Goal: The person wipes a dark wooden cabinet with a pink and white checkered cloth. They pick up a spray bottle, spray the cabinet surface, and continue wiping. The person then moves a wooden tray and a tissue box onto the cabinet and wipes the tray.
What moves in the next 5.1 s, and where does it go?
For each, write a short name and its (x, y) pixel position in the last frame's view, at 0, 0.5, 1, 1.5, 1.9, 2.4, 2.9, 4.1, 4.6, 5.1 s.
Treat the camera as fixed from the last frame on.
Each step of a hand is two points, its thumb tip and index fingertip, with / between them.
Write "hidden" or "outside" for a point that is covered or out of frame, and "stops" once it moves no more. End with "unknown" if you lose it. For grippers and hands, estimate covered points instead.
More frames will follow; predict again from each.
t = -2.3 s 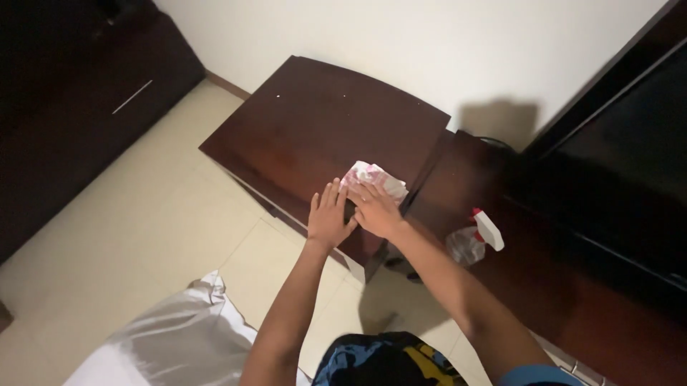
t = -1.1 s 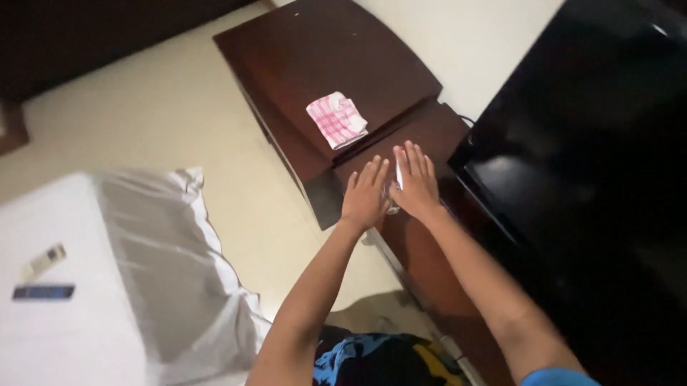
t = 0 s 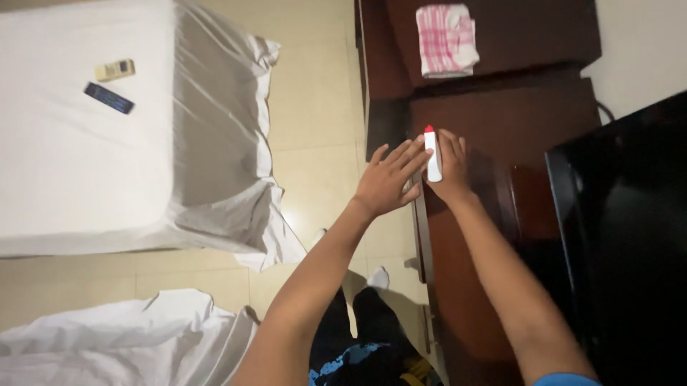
clear spray bottle with white and red trigger head: (432, 165) (455, 222) (460, 299) (476, 353) outside outside outside outside outside outside
left hand: (419, 188)/(429, 149) (422, 224)/(425, 191) (426, 313)/(428, 279) (450, 385)/(451, 349) outside outside outside outside outside outside
right hand: (422, 154)/(429, 128) (430, 204)/(441, 183) (437, 285)/(446, 267) (453, 342)/(460, 326) outside/(479, 379) outside outside outside outside outside

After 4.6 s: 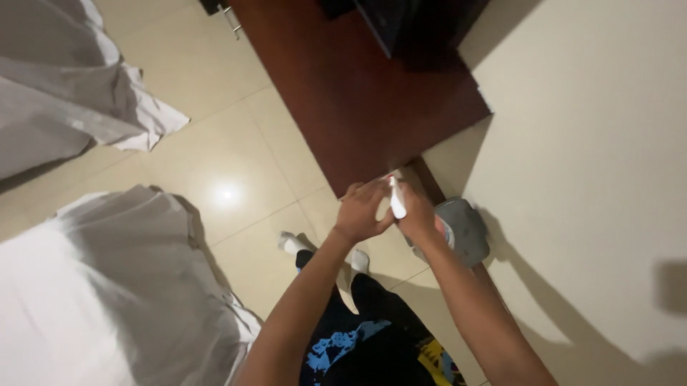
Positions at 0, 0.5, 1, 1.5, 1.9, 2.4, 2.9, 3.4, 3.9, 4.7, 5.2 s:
clear spray bottle with white and red trigger head: (419, 217) (353, 201) (239, 146) (86, 73) outside outside outside outside outside outside outside
left hand: (393, 213)/(389, 189) (316, 197)/(305, 173) (215, 165)/(169, 132) (52, 103)/outside outside outside outside outside outside outside outside
right hand: (393, 207)/(398, 183) (320, 193)/(313, 161) (204, 146)/(175, 117) (48, 88)/outside outside outside outside outside outside outside outside

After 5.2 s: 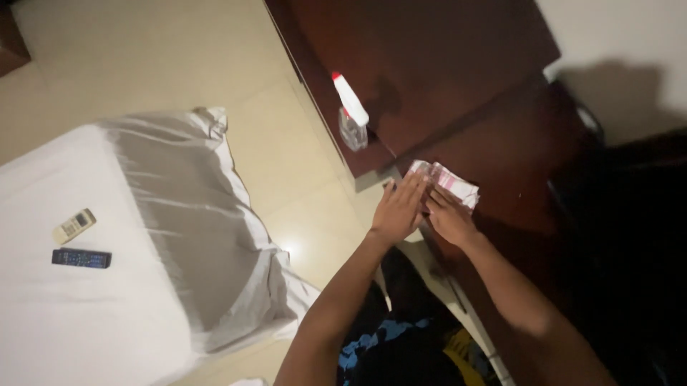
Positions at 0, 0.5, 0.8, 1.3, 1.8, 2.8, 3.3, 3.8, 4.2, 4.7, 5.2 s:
pink and white checkered cloth: (444, 187) (483, 145) (494, 137) (534, 118) (480, 158) (462, 180) (465, 179) (463, 173) (460, 176) (440, 165) (440, 179)
left hand: (419, 215)/(423, 178) (437, 181)/(434, 152) (446, 168)/(446, 143) (446, 165)/(446, 143) (450, 170)/(446, 143) (442, 177)/(442, 158) (443, 162)/(439, 156) (457, 198)/(460, 160) (432, 187)/(451, 165) (436, 185)/(442, 156) (441, 210)/(441, 167)
right hand: (431, 212)/(425, 190) (472, 170)/(466, 147) (485, 159)/(480, 135) (514, 130)/(526, 106) (462, 176)/(458, 156) (475, 185)/(476, 171) (485, 170)/(483, 163) (458, 195)/(464, 166) (484, 203)/(472, 178) (454, 185)/(444, 169) (456, 196)/(437, 176)

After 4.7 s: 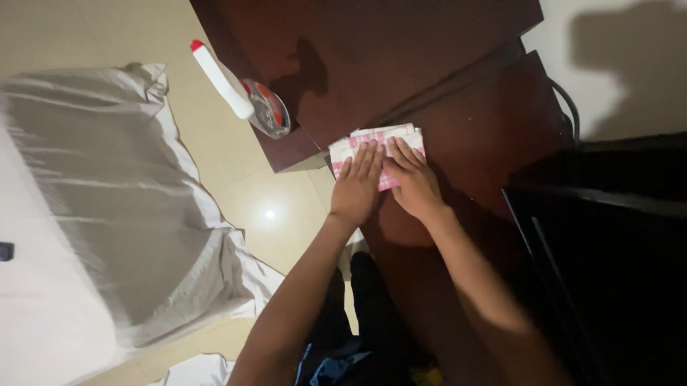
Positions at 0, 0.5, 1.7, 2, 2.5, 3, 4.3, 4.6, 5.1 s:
pink and white checkered cloth: (378, 157) (378, 172) (400, 284) (408, 246) (432, 194) (447, 253) (446, 361) (454, 376) (451, 344)
left hand: (373, 181)/(380, 146) (378, 211)/(379, 160) (395, 314)/(395, 276) (412, 274)/(406, 236) (423, 216)/(426, 185) (435, 278)/(443, 245) outside/(443, 355) outside/(450, 370) (449, 370)/(447, 340)
right hand: (396, 181)/(383, 161) (399, 192)/(377, 168) (414, 307)/(401, 281) (420, 265)/(409, 238) (447, 214)/(433, 187) (456, 273)/(448, 246) (457, 377)/(448, 355) outside/(458, 374) (459, 366)/(454, 339)

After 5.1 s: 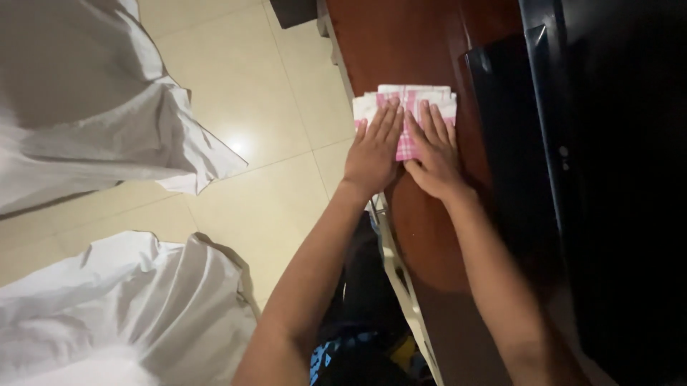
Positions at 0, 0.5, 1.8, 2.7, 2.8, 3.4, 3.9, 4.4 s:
pink and white checkered cloth: (405, 121) (409, 52) (424, 205) (431, 234) (437, 226) (471, 105) (449, 55) (442, 130)
left hand: (398, 155)/(400, 109) (404, 90)/(403, 37) (409, 235)/(421, 197) (420, 264)/(430, 232) (431, 262)/(436, 225) (448, 134)/(469, 99) (432, 97)/(447, 50) (432, 165)/(441, 126)
right hand: (410, 159)/(409, 112) (418, 94)/(412, 40) (418, 238)/(429, 196) (446, 260)/(441, 235) (452, 251)/(446, 231) (482, 143)/(486, 109) (461, 93)/(463, 55) (457, 164)/(452, 131)

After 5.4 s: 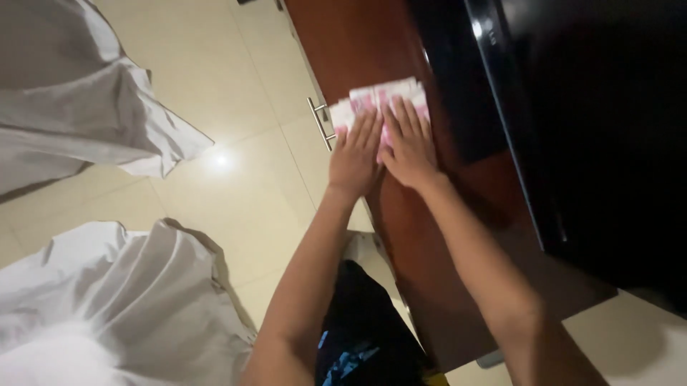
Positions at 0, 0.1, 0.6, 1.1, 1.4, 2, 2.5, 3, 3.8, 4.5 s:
pink and white checkered cloth: (380, 118) (377, 100) (380, 64) (380, 56) (381, 57) (380, 89) (412, 189) (434, 238) (429, 174) (466, 298)
left hand: (384, 156)/(383, 117) (382, 139)/(377, 95) (374, 107)/(376, 59) (384, 70)/(381, 44) (384, 67)/(380, 34) (383, 100)/(371, 72) (417, 202)/(405, 175) (438, 254)/(428, 227) (432, 184)/(420, 159) (473, 309)/(466, 280)
right hand: (381, 148)/(387, 105) (380, 131)/(384, 84) (380, 91)/(388, 49) (383, 75)/(395, 46) (391, 75)/(402, 44) (390, 105)/(395, 72) (423, 205)/(428, 174) (443, 251)/(447, 223) (441, 188)/(442, 159) (474, 311)/(483, 285)

